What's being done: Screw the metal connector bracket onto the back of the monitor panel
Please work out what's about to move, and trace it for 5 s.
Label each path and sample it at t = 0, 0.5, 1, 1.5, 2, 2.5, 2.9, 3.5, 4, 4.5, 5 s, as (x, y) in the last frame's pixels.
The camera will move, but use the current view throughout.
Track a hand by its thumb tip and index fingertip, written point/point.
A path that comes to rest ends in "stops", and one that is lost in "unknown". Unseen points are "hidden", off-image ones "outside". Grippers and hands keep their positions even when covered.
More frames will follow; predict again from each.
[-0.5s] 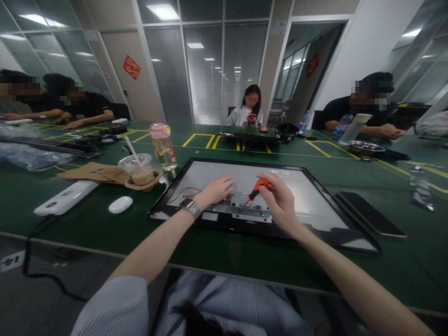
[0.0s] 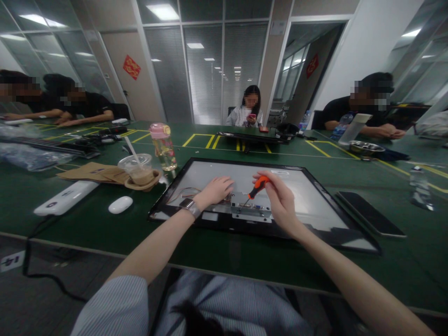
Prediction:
orange and black screwdriver: (255, 189) (256, 193) (256, 190) (255, 195) (254, 194) (255, 190) (255, 195) (254, 193) (255, 194) (253, 198) (251, 199)
right hand: (266, 184)/(256, 174) (258, 188)/(254, 182) (266, 184)/(257, 174) (256, 190)/(252, 184) (258, 190)/(251, 182) (262, 190)/(254, 176) (256, 190)/(253, 184) (258, 193)/(251, 181) (264, 192)/(255, 181) (253, 199)/(251, 187) (250, 203)/(247, 189)

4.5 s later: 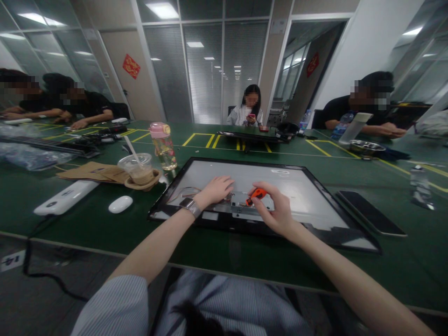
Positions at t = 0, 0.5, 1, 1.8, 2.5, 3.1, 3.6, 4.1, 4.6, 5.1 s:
right hand: (254, 199)/(251, 186) (250, 202)/(247, 188) (249, 205)/(244, 192) (258, 195)/(251, 187) (255, 194)/(251, 184) (261, 195)/(252, 179) (259, 194)/(251, 178) stops

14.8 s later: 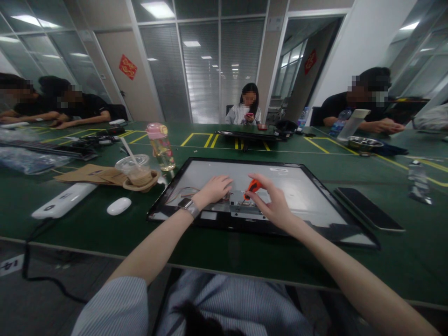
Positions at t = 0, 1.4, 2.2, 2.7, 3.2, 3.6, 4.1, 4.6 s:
right hand: (249, 193)/(246, 176) (256, 189)/(250, 181) (255, 192)/(249, 183) (257, 190)/(252, 173) (255, 191)/(252, 179) (257, 191)/(255, 176) (254, 194)/(251, 180) (248, 201)/(245, 185)

